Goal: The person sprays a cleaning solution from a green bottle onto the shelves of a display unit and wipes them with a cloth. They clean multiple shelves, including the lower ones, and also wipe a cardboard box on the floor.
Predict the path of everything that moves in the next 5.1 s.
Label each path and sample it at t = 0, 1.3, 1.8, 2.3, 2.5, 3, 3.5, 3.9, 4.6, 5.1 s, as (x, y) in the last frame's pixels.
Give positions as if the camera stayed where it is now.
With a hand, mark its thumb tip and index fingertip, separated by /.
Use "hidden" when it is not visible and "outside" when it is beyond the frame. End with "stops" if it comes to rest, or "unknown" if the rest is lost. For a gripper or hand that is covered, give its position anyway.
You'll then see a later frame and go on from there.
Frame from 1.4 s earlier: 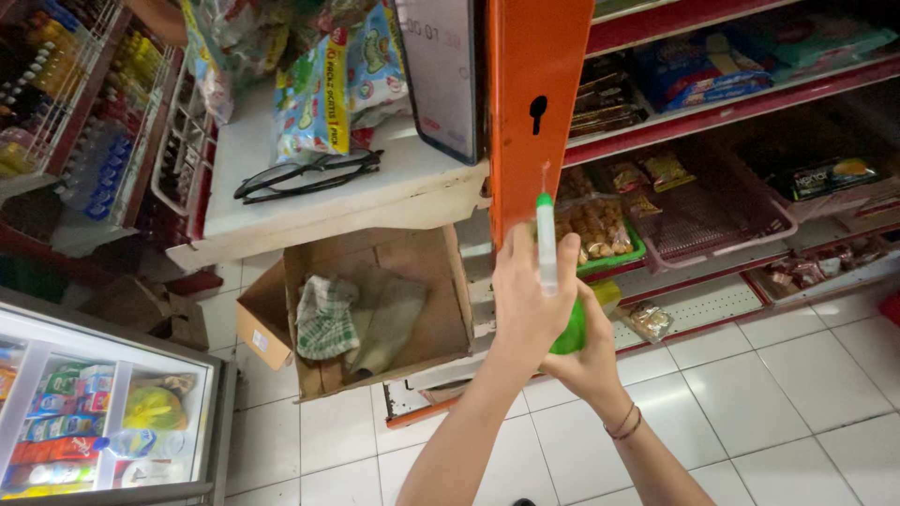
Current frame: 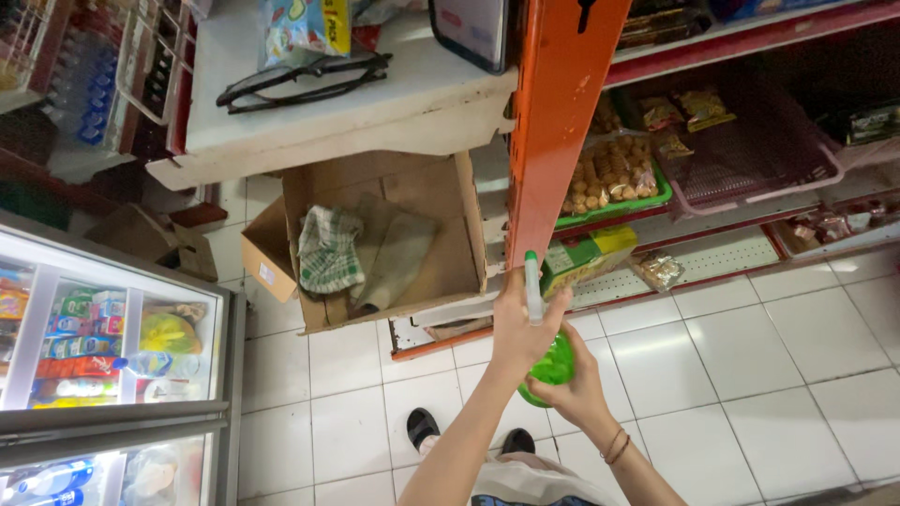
green spray bottle: (551, 354) (583, 294) (702, 164) (711, 76) (697, 63) (664, 164) (653, 237) (668, 232) (653, 131) (614, 146)
left hand: (565, 293)/(539, 264) (654, 189)/(589, 165) outside outside outside outside (634, 148)/(594, 133) (662, 279)/(606, 212) (610, 205)/(611, 203) (589, 216)/(597, 225)
right hand: (529, 378)/(550, 320) (534, 321)/(580, 246) (603, 209)/(659, 103) (621, 133)/outside (612, 119)/outside (582, 213)/(613, 93) (575, 292)/(599, 201) (602, 323)/(626, 255) (736, 270)/(754, 236) (683, 266)/(685, 241)

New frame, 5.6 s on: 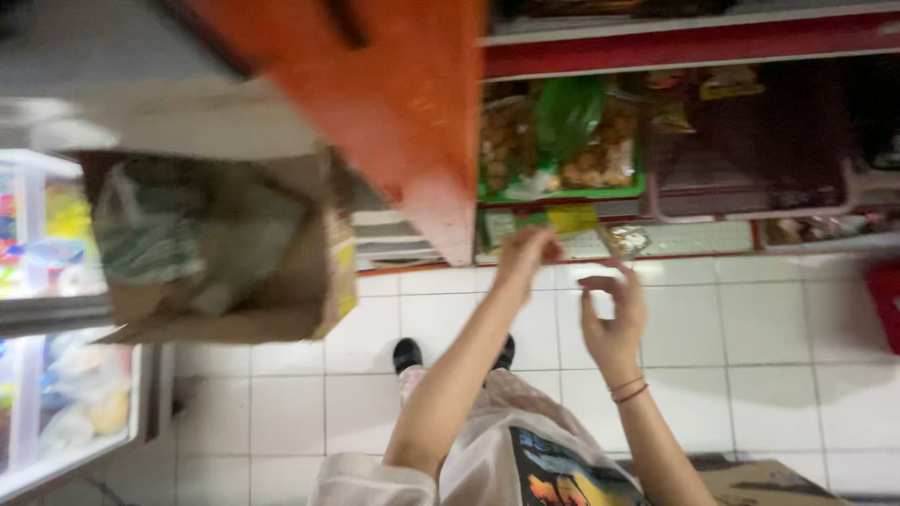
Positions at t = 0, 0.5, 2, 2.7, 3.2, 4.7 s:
plain olive-grey cloth: (246, 246) (246, 246) (81, 326) (293, 378) (409, 270) hidden
left hand: (548, 227)/(552, 236) (311, 402)/(312, 387) outside (114, 406)/(44, 382) (383, 320)/(284, 231) unknown
right hand: (585, 289)/(610, 254) (360, 349)/(345, 335) (238, 341)/(221, 308) (364, 367)/(384, 328) (498, 454)/(516, 365) (585, 267)/(579, 214)

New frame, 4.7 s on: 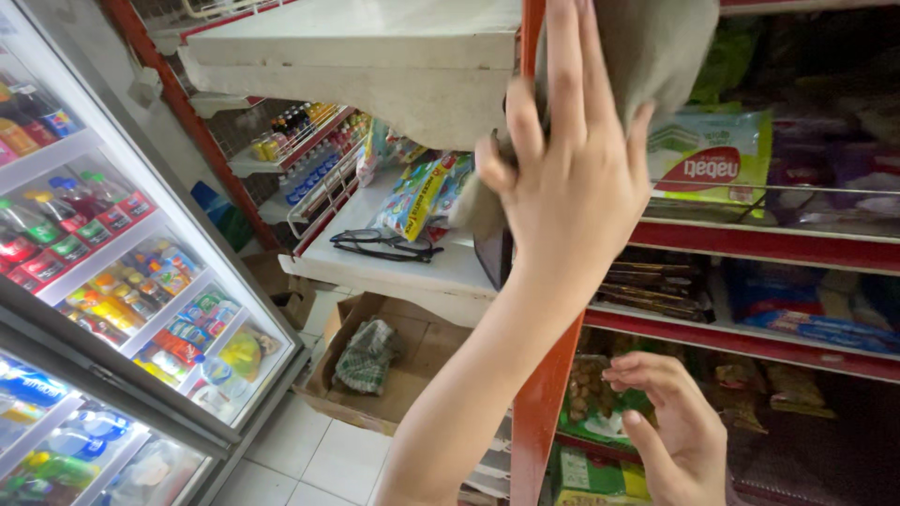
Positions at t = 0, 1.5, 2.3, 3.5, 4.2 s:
plain olive-grey cloth: (640, 63) (598, 363) (573, 365) (563, 391) (550, 422)
left hand: (635, 93)/(572, 14) (589, 382)/(590, 356) (563, 386)/(564, 363) (555, 401)/(572, 387) (543, 429)/(559, 422)
right hand: (626, 412)/(622, 377) (634, 456)/(629, 437) (610, 467)/(606, 450) (584, 483)/(585, 473) (581, 498)/(581, 494)

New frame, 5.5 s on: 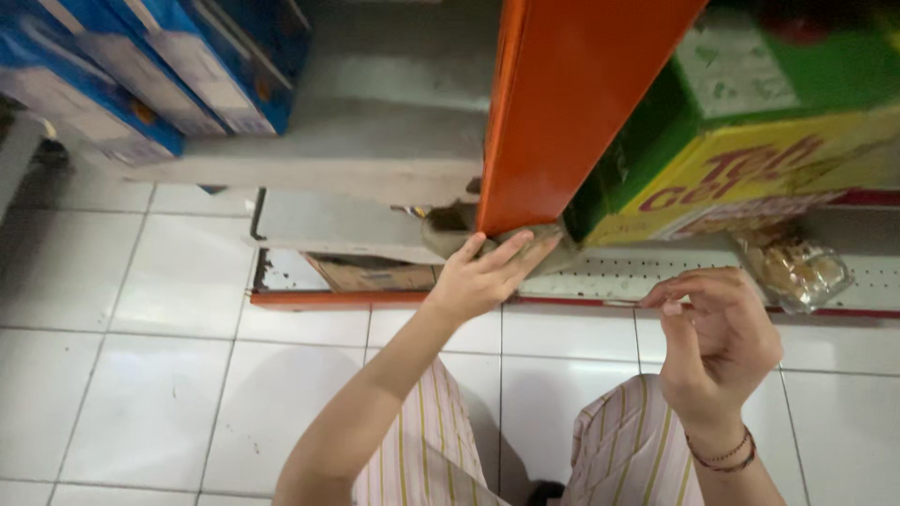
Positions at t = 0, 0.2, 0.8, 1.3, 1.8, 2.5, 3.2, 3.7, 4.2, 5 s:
plain olive-grey cloth: (506, 243) (475, 248) (471, 245) (351, 177) (329, 182) (319, 16) (162, 12) outside outside outside
left hand: (515, 257)/(553, 237) (506, 278)/(537, 263) (504, 307)/(525, 289) (302, 213)/(324, 180) (284, 230)/(285, 179) outside outside (199, 51)/outside unknown
right hand: (676, 301)/(676, 293) (672, 315)/(671, 314) (600, 316)/(601, 311) (491, 276)/(489, 270) (437, 260)/(431, 251) (340, 49)/outside (312, 33)/outside (373, 99)/outside outside unknown

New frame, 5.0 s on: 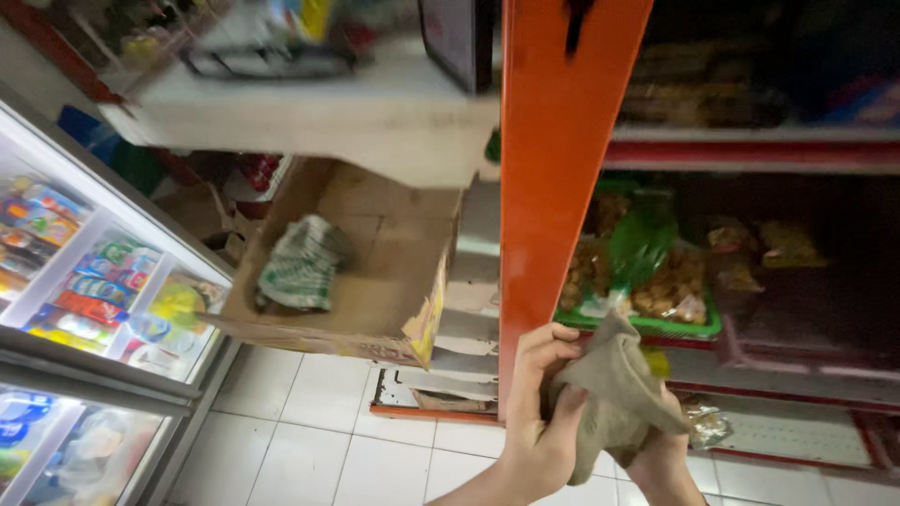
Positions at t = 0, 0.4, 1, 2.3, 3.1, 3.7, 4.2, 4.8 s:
plain olive-grey cloth: (613, 391) (609, 377) (443, 313) (360, 271) (347, 312) stops
green and white checkered cloth: (301, 264) (301, 264) (301, 264) (230, 247) (292, 280) (459, 262) (595, 43) outside
left hand: (578, 392)/(576, 356) (560, 419)/(570, 380) (287, 307)/(288, 305) (215, 300)/(197, 289) (262, 349)/(247, 350) (414, 349)/(382, 227) (674, 105)/outside outside
right hand: (667, 378)/(619, 353) (755, 405)/(638, 337) (355, 299)/(394, 242) (290, 246)/(276, 211) (287, 299)/(333, 212) (538, 246)/(511, 214) (763, 205)/(784, 116) (798, 97)/(784, 38)

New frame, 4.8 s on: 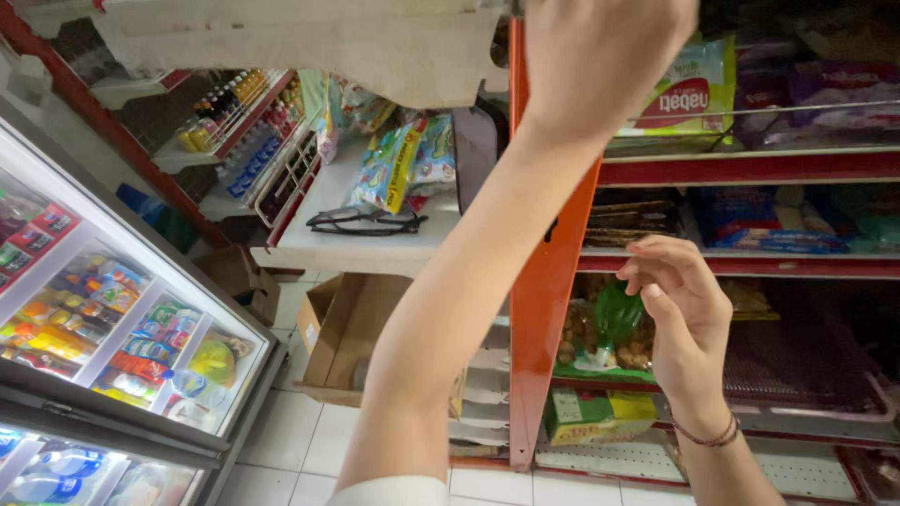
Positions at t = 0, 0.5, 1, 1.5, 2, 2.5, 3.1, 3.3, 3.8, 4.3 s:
green and white checkered cloth: (582, 128) (613, 14) (554, 304) (548, 309) (544, 319) (542, 370) (525, 427) (526, 416) (516, 433) (518, 384)
left hand: (651, 67)/outside (651, 54)/outside (583, 323)/(607, 300) (575, 329)/(596, 313) (576, 327)/(582, 318) (566, 373)/(573, 369) (537, 437)/(546, 434) (539, 424)/(551, 423) (526, 444)/(537, 440) (525, 391)/(533, 404)
right hand: (647, 283)/(640, 253) (701, 279)/(700, 250) (670, 318)/(669, 291) (631, 338)/(628, 314) (641, 406)/(637, 386) (573, 418)/(573, 405) (551, 460)/(551, 454) (561, 469)/(563, 463) (557, 468)/(557, 463) (537, 460)/(536, 454)

